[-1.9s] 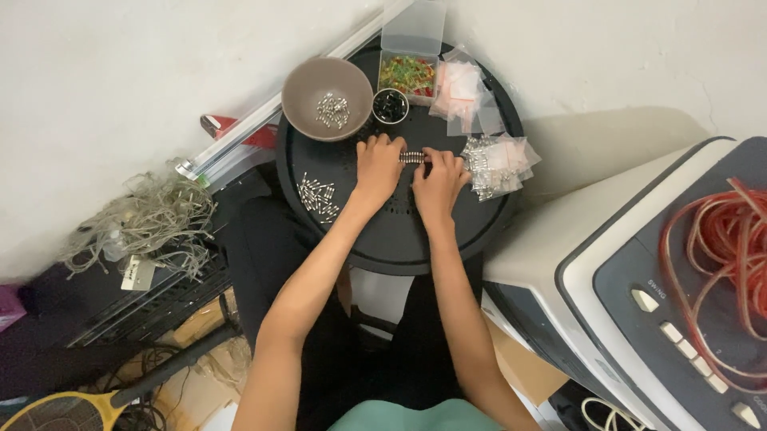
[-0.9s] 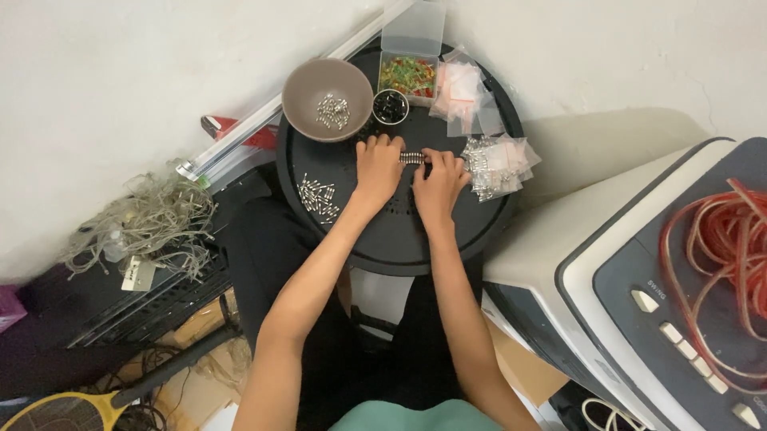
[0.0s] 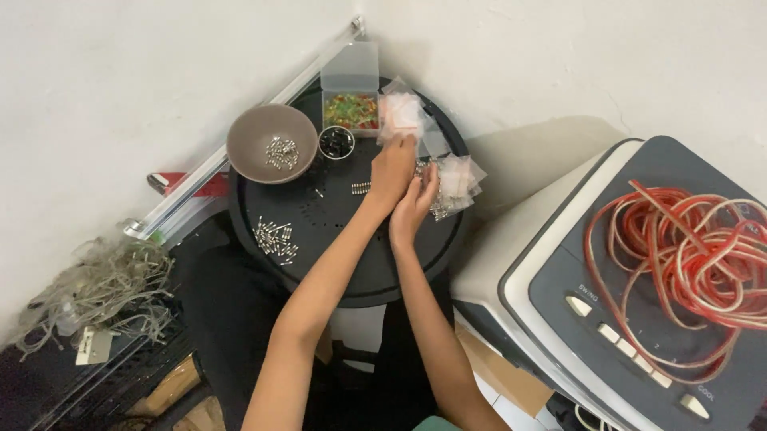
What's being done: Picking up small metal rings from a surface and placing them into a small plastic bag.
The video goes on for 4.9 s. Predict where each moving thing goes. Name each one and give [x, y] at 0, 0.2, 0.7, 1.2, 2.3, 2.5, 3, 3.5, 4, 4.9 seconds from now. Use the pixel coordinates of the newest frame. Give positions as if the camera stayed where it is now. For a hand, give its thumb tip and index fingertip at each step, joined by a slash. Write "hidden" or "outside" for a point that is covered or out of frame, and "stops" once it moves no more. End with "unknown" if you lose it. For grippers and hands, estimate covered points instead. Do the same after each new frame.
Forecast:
small clear zip bag: [434, 142] [434, 142] [437, 141] [358, 183] [349, 180] [347, 178] [342, 180] [339, 181] [348, 175] [348, 186]
left hand: [410, 154]/[410, 146] [431, 144]/[436, 141] [438, 139]/[432, 145] [352, 183]/[347, 188] [339, 181]/[329, 187] [332, 176]/[322, 181] [333, 168]/[316, 176] [335, 167]/[316, 174] [328, 161]/[314, 163] [348, 203]/[354, 176]
right hand: [418, 175]/[435, 160] [427, 177]/[441, 164] [427, 180]/[440, 165] [370, 183]/[380, 163] [355, 182]/[352, 187] [356, 181]/[355, 188] [357, 182]/[353, 187] [346, 192]/[349, 186] [360, 186]/[363, 190] [349, 193]/[354, 200]

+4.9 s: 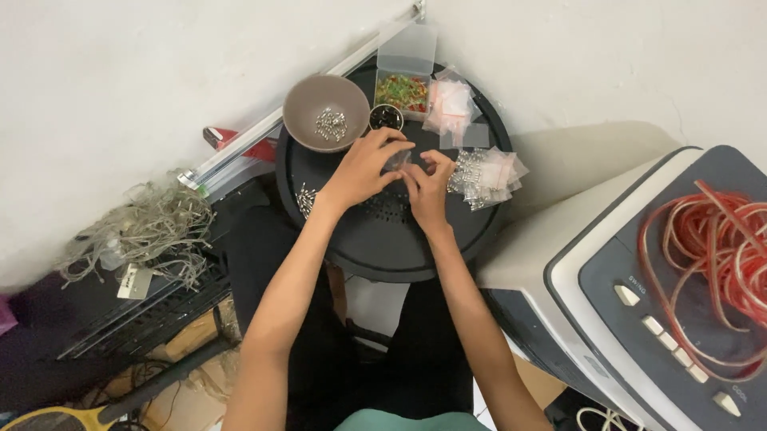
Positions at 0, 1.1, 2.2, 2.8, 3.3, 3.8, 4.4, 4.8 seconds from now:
small clear zip bag: [399, 160] [402, 166] [390, 155] [395, 159] [405, 172] [394, 145] [376, 132] [379, 136]
left hand: [400, 175]/[410, 149] [412, 176]/[410, 152] [387, 133]/[401, 137] [398, 148]/[403, 150] [417, 174]/[413, 165] [380, 132]/[408, 133] [359, 119]/[386, 111] [361, 121]/[386, 114]
right hand: [401, 167]/[404, 174] [417, 165]/[405, 158] [419, 168]/[417, 164] [420, 169]/[421, 165] [424, 154]/[425, 152] [433, 154]/[425, 150] [419, 166]/[416, 160] [417, 168]/[417, 162]

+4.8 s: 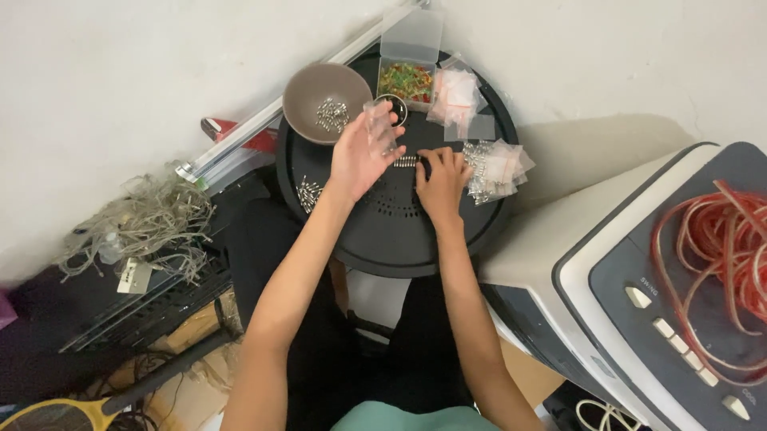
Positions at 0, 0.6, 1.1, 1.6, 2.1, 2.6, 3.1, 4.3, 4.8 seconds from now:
small clear zip bag: [380, 128] [402, 153] [407, 164] [387, 140] [386, 142] [408, 153] [417, 162] [400, 147] [385, 134]
small silver metal piece: [416, 160] [431, 151] [424, 150] hidden hidden hidden hidden hidden hidden
small silver metal piece: [412, 162] [412, 162] [412, 162] [412, 162] [416, 159] [436, 146] [433, 150] hidden hidden
left hand: [362, 113]/[388, 105] [405, 146]/[407, 146] [414, 156]/[418, 159] [385, 125]/[398, 125] [384, 125]/[402, 131] [411, 149]/[418, 145] [420, 156]/[429, 157] [379, 127]/[416, 128] [363, 116]/[398, 112]
right hand: [419, 161]/[419, 155] [432, 149]/[437, 146] [437, 148]/[423, 150] [414, 161]/[416, 155] [415, 163]/[418, 157] [441, 143]/[444, 144] [440, 147]/[437, 145] [448, 150]/[439, 143] [442, 147]/[438, 140]

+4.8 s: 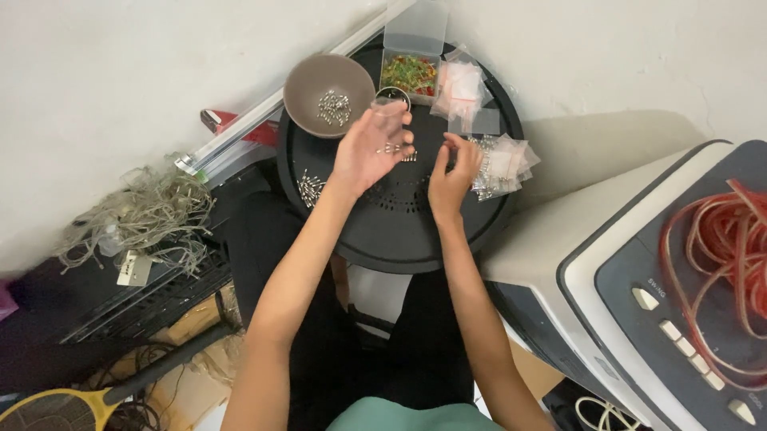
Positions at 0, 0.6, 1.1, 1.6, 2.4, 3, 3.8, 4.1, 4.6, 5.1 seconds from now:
small clear zip bag: [388, 128] [391, 127] [414, 152] [415, 149] [401, 137] [381, 124] [393, 130] [415, 150] [415, 153] [370, 120]
small silver metal piece: [415, 157] [415, 157] [443, 141] hidden hidden hidden hidden hidden hidden hidden
small silver metal piece: [411, 157] [411, 157] [411, 157] [411, 157] [411, 157] [411, 157] [428, 148] [445, 142] [440, 144] hidden
left hand: [366, 109]/[402, 105] [370, 108]/[404, 103] [416, 139]/[428, 147] [418, 136]/[431, 143] [380, 118]/[418, 117] [354, 108]/[392, 96] [379, 111]/[407, 109] [419, 142]/[429, 139] [417, 140]/[433, 144] [340, 104]/[379, 97]
right hand: [447, 141]/[443, 135] [414, 157]/[417, 151] [449, 138]/[452, 138] [455, 144]/[443, 134] [452, 142]/[443, 135] [408, 157]/[412, 150] [429, 148]/[432, 147] [453, 142]/[454, 142] [450, 148]/[445, 143] [442, 143]/[439, 136]

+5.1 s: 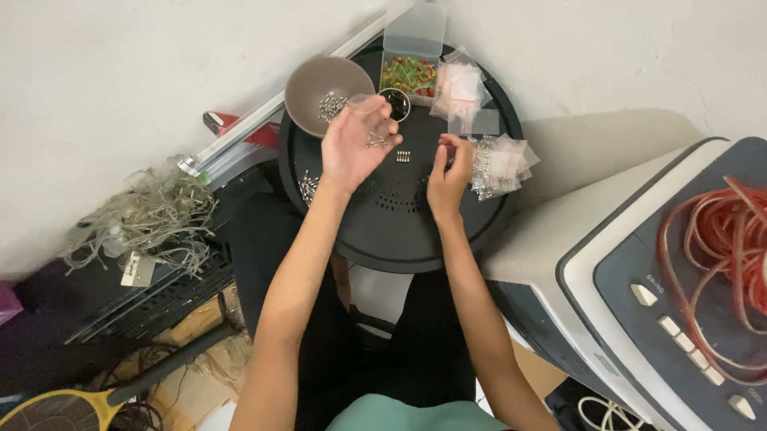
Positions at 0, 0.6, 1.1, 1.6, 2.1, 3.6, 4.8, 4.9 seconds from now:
small clear zip bag: [372, 121] [371, 118] [375, 119] [388, 127] [401, 138] [407, 151] [397, 135] [397, 134]
small silver metal piece: [409, 157] [409, 157] [410, 154] [424, 149] [425, 146] [441, 139] hidden hidden
left hand: [342, 105]/[380, 98] [347, 102]/[381, 91] [352, 103]/[386, 92] [369, 108]/[398, 103] [394, 121]/[413, 121] [408, 133]/[425, 136] [402, 151]/[419, 109] [401, 141]/[419, 108]
right hand: [443, 143]/[440, 136] [406, 157]/[408, 148] [410, 158]/[411, 151] [425, 150]/[428, 149] [428, 146]/[430, 146] [449, 145]/[441, 139] stops

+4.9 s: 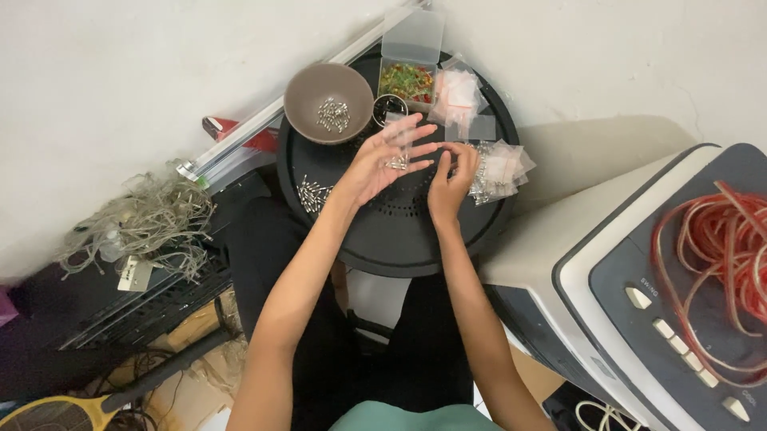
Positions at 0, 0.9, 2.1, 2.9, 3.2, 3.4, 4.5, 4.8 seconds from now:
small clear zip bag: [398, 141] [385, 137] [413, 166] [387, 139] [397, 150] [400, 150] [400, 147] [381, 131]
small silver metal piece: [405, 163] [405, 163] [430, 151] hidden hidden hidden hidden hidden
left hand: [402, 148]/[419, 115] [366, 115]/[400, 116] [418, 150]/[431, 161] [360, 114]/[402, 116] [381, 125]/[417, 131] [384, 126]/[418, 130] [384, 122]/[418, 123] [358, 105]/[392, 100]
right hand: [449, 149]/[440, 145] [404, 166]/[409, 163] [436, 150]/[439, 147] [417, 160]/[409, 157] [398, 165]/[397, 168] [395, 163]/[397, 170] [408, 155]/[402, 163] [420, 150]/[416, 147]

